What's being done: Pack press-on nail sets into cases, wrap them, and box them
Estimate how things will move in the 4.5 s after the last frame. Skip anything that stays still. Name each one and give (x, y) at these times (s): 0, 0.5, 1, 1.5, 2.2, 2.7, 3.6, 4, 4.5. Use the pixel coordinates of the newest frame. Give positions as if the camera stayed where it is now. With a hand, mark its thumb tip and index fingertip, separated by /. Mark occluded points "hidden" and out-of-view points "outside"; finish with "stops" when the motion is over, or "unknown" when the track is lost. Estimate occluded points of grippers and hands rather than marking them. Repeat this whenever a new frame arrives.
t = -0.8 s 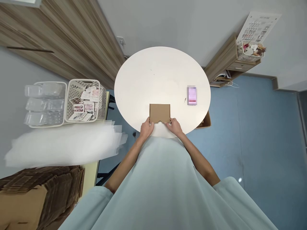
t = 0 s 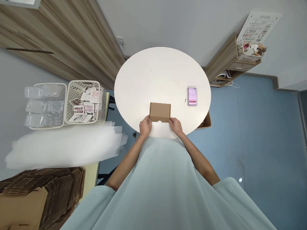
small brown cardboard box: (160, 112) (160, 110) (160, 112) (163, 118) (163, 118) (166, 116) (173, 124) (194, 139) (217, 141)
left hand: (149, 121)/(151, 115) (149, 119)/(150, 114) (151, 117)/(149, 112) (152, 118)/(152, 119) (153, 119)/(152, 119) (156, 120)/(156, 117) (166, 130)/(163, 128) (185, 147)/(182, 143) (210, 145)/(204, 142)
right hand: (171, 121)/(168, 121) (170, 119)/(168, 117) (171, 116)/(168, 114) (174, 115)/(173, 121) (173, 116)/(173, 119) (177, 118)/(176, 115) (184, 129)/(184, 128) (207, 146)/(205, 143) (229, 148)/(225, 147)

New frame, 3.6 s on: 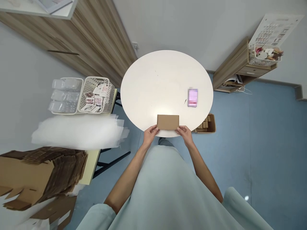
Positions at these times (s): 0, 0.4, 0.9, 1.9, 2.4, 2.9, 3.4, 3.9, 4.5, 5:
small brown cardboard box: (168, 122) (187, 140) (213, 145) (226, 123) (215, 121) (210, 121) (213, 123) (213, 123) hidden hidden
left hand: (159, 127)/(159, 125) (177, 146)/(175, 142) (204, 148)/(200, 145) (226, 126)/(225, 125) (216, 124)/(215, 124) unknown
right hand: (178, 128)/(179, 127) (199, 148)/(199, 146) (224, 154)/(222, 154) (227, 127)/(228, 127) (214, 125)/(215, 124) (212, 125)/(212, 124) (227, 125)/(225, 125) (248, 119)/(245, 120) (251, 121)/(246, 122) (203, 137)/(202, 135)

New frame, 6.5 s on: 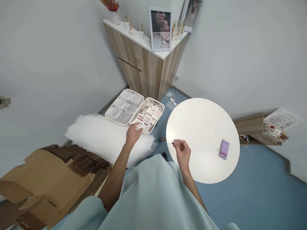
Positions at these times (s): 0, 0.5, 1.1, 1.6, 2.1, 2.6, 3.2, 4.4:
press-on nail set card: hidden (138, 122) (142, 117) (191, 141) (203, 148) (197, 144) (199, 144) (196, 147)
left hand: (142, 128)/(140, 123) (140, 126)/(141, 124) (144, 120)/(145, 120) (188, 140)/(184, 139) (199, 149)/(198, 148) (199, 151)/(196, 143) (195, 145)/(190, 139) (198, 156)/(193, 144)
right hand: (176, 142)/(175, 142) (171, 142)/(171, 143) (178, 142)/(177, 143) (201, 141)/(197, 141) (213, 145)/(207, 146) (207, 143)/(204, 141) (208, 143)/(202, 145) (204, 149)/(201, 148)

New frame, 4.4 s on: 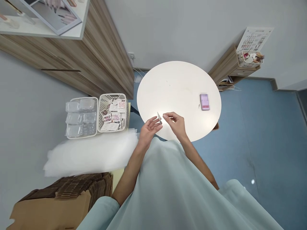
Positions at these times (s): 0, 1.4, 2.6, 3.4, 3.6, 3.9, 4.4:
press-on nail set card: (159, 118) (163, 121) (168, 119) (171, 113) (173, 114) (176, 113) (177, 120)
left hand: (162, 125)/(158, 117) (155, 118)/(157, 123) (167, 118)/(166, 109) (168, 113)/(162, 107) (170, 113)/(164, 109) (172, 114)/(168, 110) (172, 121)/(170, 118)
right hand: (163, 115)/(163, 116) (169, 118)/(168, 120) (173, 121)/(173, 122) (177, 116)/(176, 119) (179, 115)/(178, 118) (182, 115)/(181, 118) (183, 116)/(182, 118)

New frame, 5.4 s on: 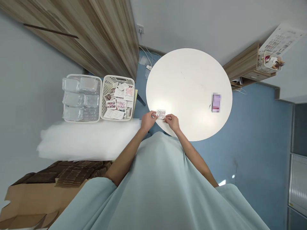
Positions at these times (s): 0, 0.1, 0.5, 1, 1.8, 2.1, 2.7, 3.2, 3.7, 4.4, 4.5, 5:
clear hinged plastic case: (89, 84) (89, 84) (89, 84) (89, 84) (89, 84) (90, 84) (91, 87) (136, 105) (176, 117) (185, 123) (184, 125) (182, 128)
left hand: (158, 116)/(157, 114) (158, 116)/(158, 113) (152, 116)/(152, 113) (104, 111)/(100, 106) (95, 85)/(80, 78) (95, 87)/(82, 80) (99, 94)/(83, 84) (137, 112)/(127, 95) (179, 126)/(176, 108) (191, 132)/(188, 116) (191, 134)/(187, 117) (187, 138)/(185, 121)
right hand: (165, 118)/(165, 117) (165, 118)/(165, 117) (164, 119)/(164, 119) (138, 112)/(140, 112) (122, 113)/(125, 113) (128, 114)/(130, 115) (137, 116)/(138, 117) (146, 114)/(148, 111) (180, 124)/(178, 108) (188, 129)/(186, 117) (187, 131)/(186, 119) (184, 135)/(184, 123)

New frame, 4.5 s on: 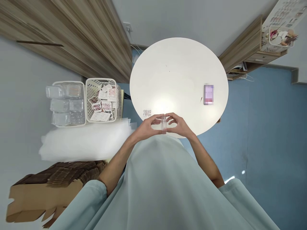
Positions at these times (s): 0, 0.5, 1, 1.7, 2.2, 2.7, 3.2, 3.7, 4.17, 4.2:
press-on nail set card: (147, 113) (147, 113) (147, 113) (147, 113) (147, 113) (148, 112) (148, 113) (156, 112) (162, 117) (163, 118)
clear hinged plastic case: (164, 123) (161, 127) (162, 126) (161, 118) (145, 123) (126, 128) (126, 128) (148, 120) (161, 118) (161, 118)
left hand: (167, 133)/(166, 115) (163, 137)/(163, 119) (161, 135)/(158, 116) (153, 124)/(150, 118) (141, 128)/(140, 118) (122, 133)/(120, 126) (122, 133)/(119, 124) (144, 123)/(145, 118) (157, 121)/(157, 115) (157, 121)/(158, 115)
right hand: (163, 130)/(163, 117) (160, 134)/(161, 121) (164, 132)/(167, 116) (167, 115)/(170, 120) (146, 118)/(151, 120) (148, 115)/(149, 109) (151, 114)/(151, 111) (160, 113)/(164, 111) (167, 117)/(168, 115) (167, 118)/(168, 115)

